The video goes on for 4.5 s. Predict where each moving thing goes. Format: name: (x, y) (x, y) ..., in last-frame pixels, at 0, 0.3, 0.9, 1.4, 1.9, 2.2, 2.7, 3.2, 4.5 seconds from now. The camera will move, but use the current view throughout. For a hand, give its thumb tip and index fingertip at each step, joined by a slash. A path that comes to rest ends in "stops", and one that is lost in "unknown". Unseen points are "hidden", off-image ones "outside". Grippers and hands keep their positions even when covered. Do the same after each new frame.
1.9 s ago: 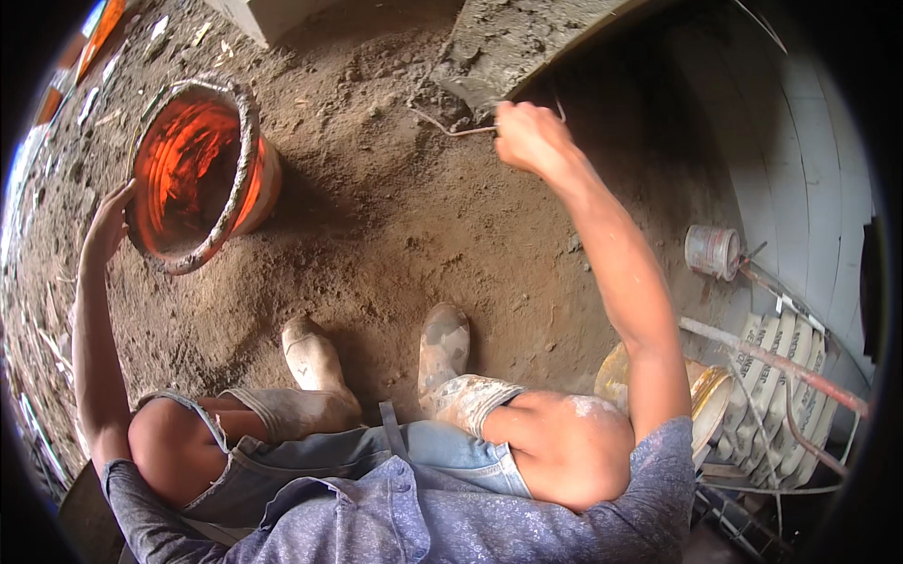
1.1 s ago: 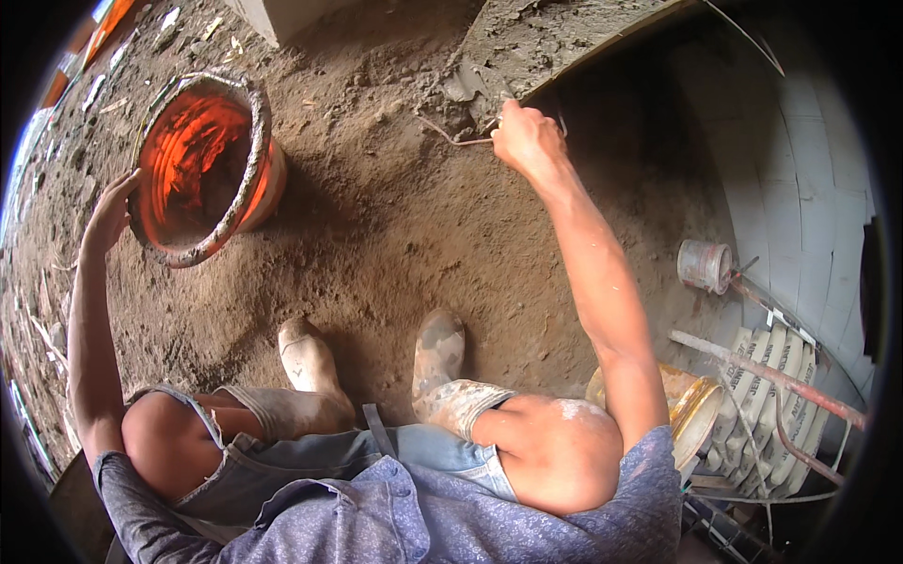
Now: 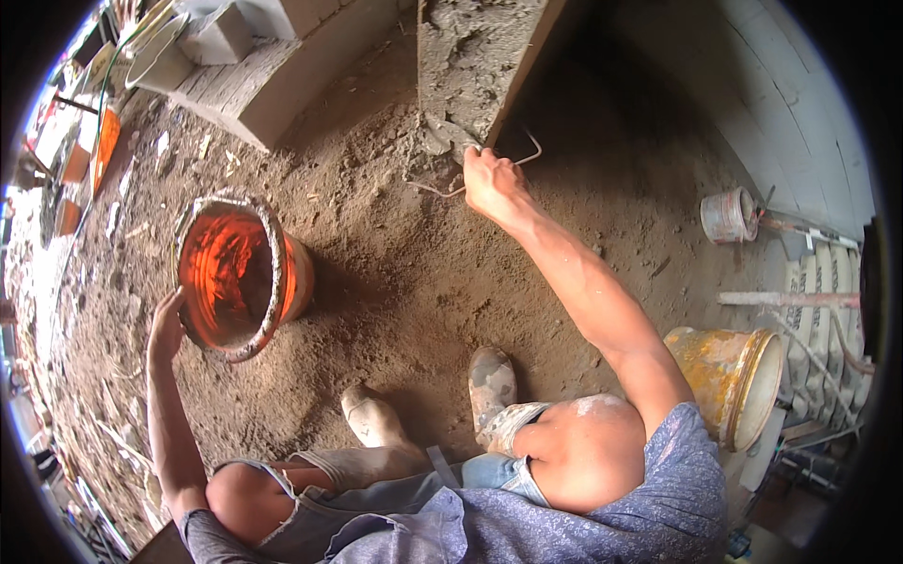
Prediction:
orange mortar bucket: (240, 278) (239, 275) (244, 289) (231, 285) (231, 277) (236, 275) (256, 269) (285, 263) (279, 277)
wooden-handled trowel: (463, 141) (488, 141) (472, 148) (465, 156) (498, 145) (467, 154) (456, 154) hidden hidden
left hand: (178, 289)/(189, 289) (181, 289)/(191, 287) (183, 286)/(193, 286) (187, 286)/(195, 282) (184, 282)/(199, 276) (182, 278)/(199, 277) (204, 221)/(219, 211) (272, 193)/(282, 194) (282, 202)/(283, 184)
right hand: (478, 178)/(480, 158) (505, 181)/(505, 159) (498, 150)/(499, 151) (486, 177)/(488, 160) (517, 176)/(523, 158) (493, 180)/(494, 159) (496, 204)/(495, 182) (359, 242)/(352, 224) (376, 245)/(377, 239)

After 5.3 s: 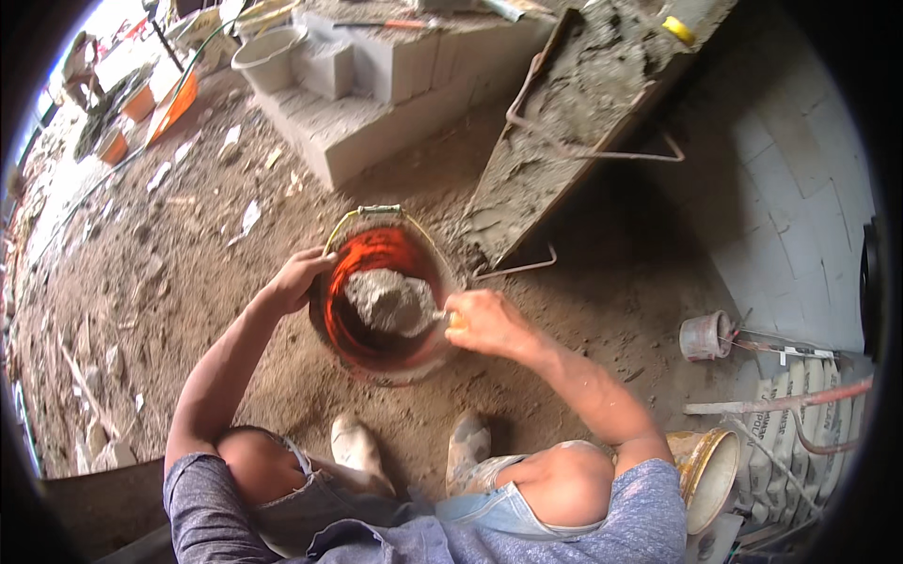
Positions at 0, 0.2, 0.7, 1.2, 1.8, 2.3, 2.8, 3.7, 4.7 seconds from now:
orange mortar bucket: (384, 302) (409, 345) stops
wooden-handled trowel: (423, 310) (423, 305) (459, 327) (577, 260) (569, 209) (580, 188) (586, 231) (548, 168) (592, 159)
left hand: (335, 247)/(338, 244) (347, 165)/(325, 126) (585, 63)/(567, 92) (618, 38)/(598, 43) (629, 37)/(603, 52) (618, 35)/(599, 51) (599, 15)/(589, 46) outside/(599, 30) outside/(579, 31)
right hand: (451, 333)/(455, 311) (457, 327)/(461, 308) (495, 344)/(501, 324) (618, 286)/(616, 260) (586, 220)/(590, 224) (595, 206)/(610, 202) (616, 269)/(629, 247) (567, 177)/(582, 173) (596, 181)/(600, 174)

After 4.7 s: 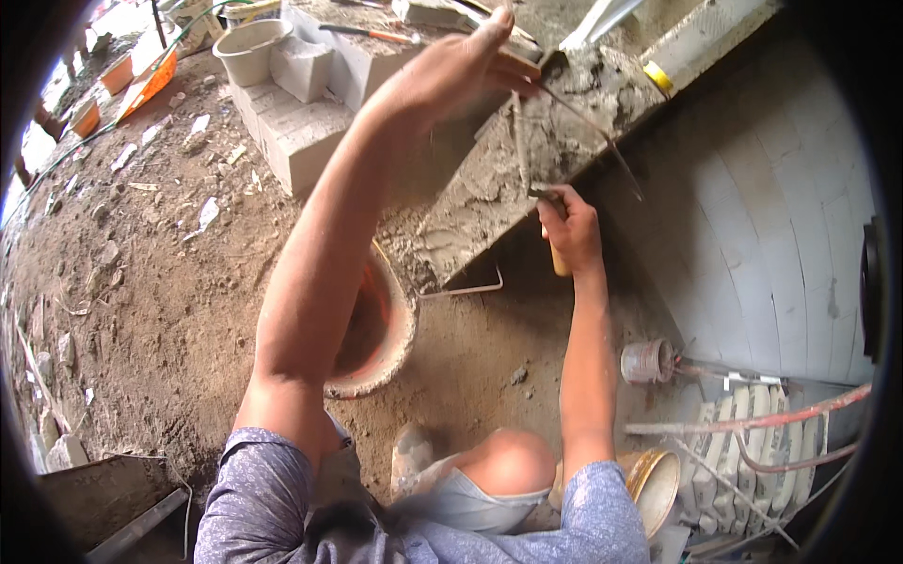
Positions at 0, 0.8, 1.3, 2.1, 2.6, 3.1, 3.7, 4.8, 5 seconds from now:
orange mortar bucket: (367, 321) (367, 321) (367, 321) (367, 321) (367, 321) (367, 321) (335, 347) (362, 281) (375, 294)
wooden-handled trowel: (531, 186) (558, 207) (581, 233) (471, 272) (429, 315) (396, 348) (362, 358) hidden hidden
left hand: (511, 19)/(531, 73) (529, 21)/(548, 61) (516, 24)/(533, 61) (534, 31)/(551, 64) (502, 126)/(496, 136) (394, 146)/(395, 140) (267, 308)/(278, 311) (349, 227)/(349, 240) (373, 241)/(374, 248)
right hand: (532, 207)/(537, 200) (566, 223)/(578, 223) (578, 257)/(600, 255) (503, 292)/(510, 279) (358, 333)/(360, 328) (355, 369)/(355, 364) (368, 381)/(370, 370) (397, 342)/(397, 331) (408, 345)/(408, 346)

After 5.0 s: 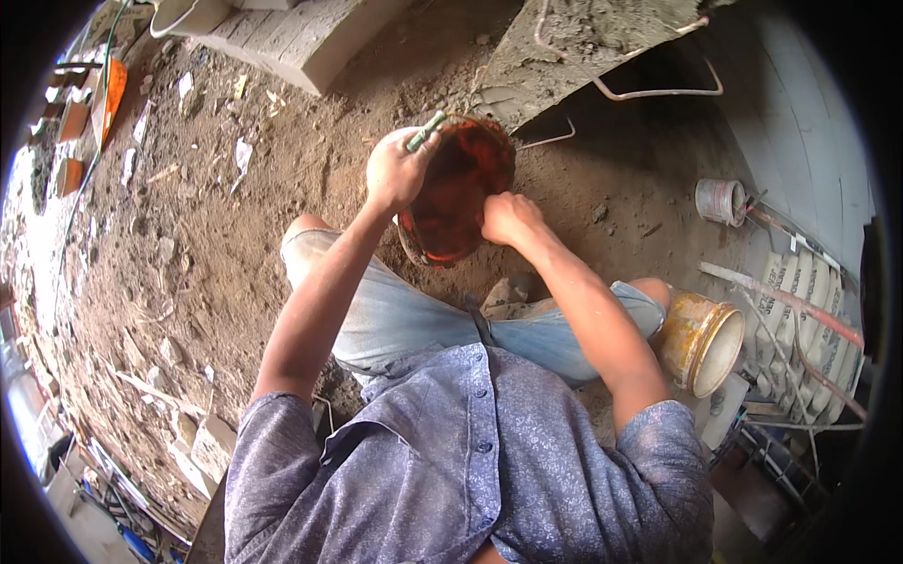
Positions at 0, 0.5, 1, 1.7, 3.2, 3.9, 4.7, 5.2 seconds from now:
orange mortar bucket: (454, 189) (454, 200) (396, 164) (393, 156) (393, 156) (428, 169) (442, 167) (413, 168)
wooden-handled trowel: hidden hidden (513, 208) (677, 96) (705, 37) (499, 177) (468, 194) (605, 173)
left hand: (436, 135)/(437, 138) (439, 154)/(441, 151) (353, 102)/(328, 85) (304, 178)/(282, 158) (306, 165)/(286, 160) (362, 138)/(371, 133) (393, 118)/(402, 119) (338, 145)/(351, 141)
right hand: (495, 218)/(495, 217) (469, 220)/(473, 219) (552, 242)/(557, 218) (722, 108)/(711, 113) (729, 77)/(744, 60) (535, 193)/(534, 185) (487, 225)/(491, 206) (672, 228)/(679, 186)

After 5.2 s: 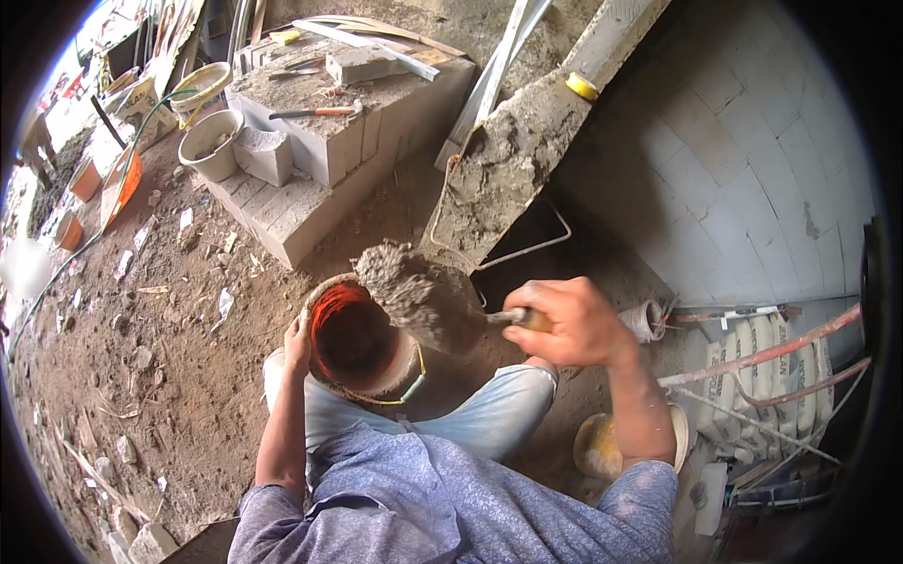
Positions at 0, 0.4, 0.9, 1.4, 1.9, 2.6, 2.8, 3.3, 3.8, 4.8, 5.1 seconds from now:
wooden-handled trowel: (463, 313) (544, 186) (525, 213) (536, 168) (586, 174) (585, 156) (514, 218) (526, 216) (564, 181) (561, 176) (499, 215)
right hand: (514, 336)/(515, 308) (554, 194)/(552, 204) (537, 216)/(538, 222) (551, 171)/(560, 184) (610, 193)/(618, 187) (594, 173)/(588, 184) (535, 224)/(541, 226) (545, 224)/(550, 227) (587, 185)/(602, 195) (560, 188)/(557, 201) (521, 216)/(525, 223)

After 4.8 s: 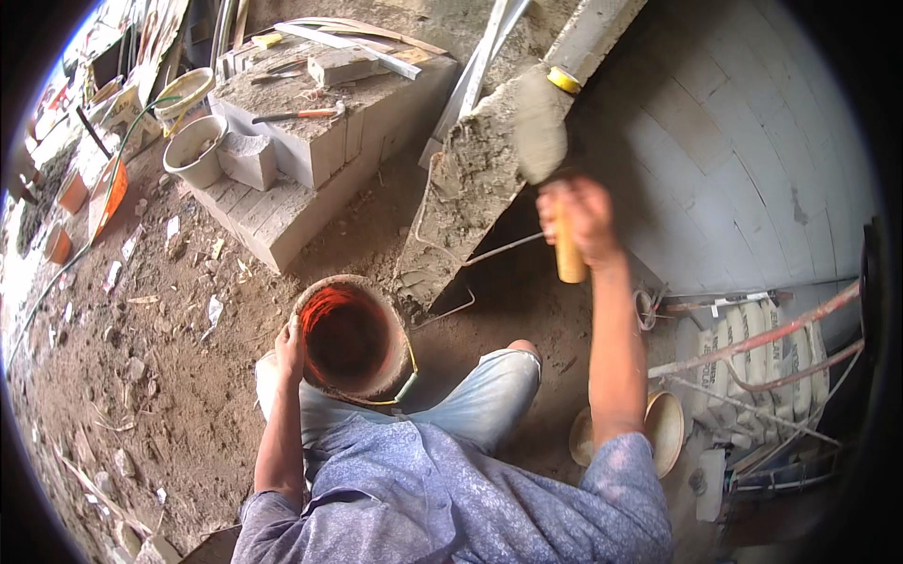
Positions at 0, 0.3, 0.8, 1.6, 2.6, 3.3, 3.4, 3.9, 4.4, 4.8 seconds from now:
orange mortar bucket: (348, 337) (349, 337) (346, 338) (358, 340) (397, 349) (382, 345) (381, 346) (384, 348) (352, 353) (352, 353)
wooden-handled trowel: (545, 169) (483, 211) (488, 171) (546, 265) hidden (395, 367) (405, 361) (430, 356) (463, 349) (505, 324)
left hand: (294, 316)/(304, 325) (297, 317)/(308, 323) (298, 316)/(308, 320) (296, 315)/(306, 325) (343, 331)/(344, 324) (345, 316)/(350, 306) (343, 313)/(346, 305) (351, 316)/(354, 308) (302, 285)/(278, 272) (423, 211)/(443, 215)
right hand: (544, 182)/(541, 195) (506, 211)/(510, 218) (509, 179)/(519, 175) (573, 261)/(571, 252) (391, 398)/(391, 394) (409, 383)/(407, 373) (425, 367)/(422, 358) (393, 382)/(400, 378) (492, 381)/(497, 358) (532, 350)/(537, 327)

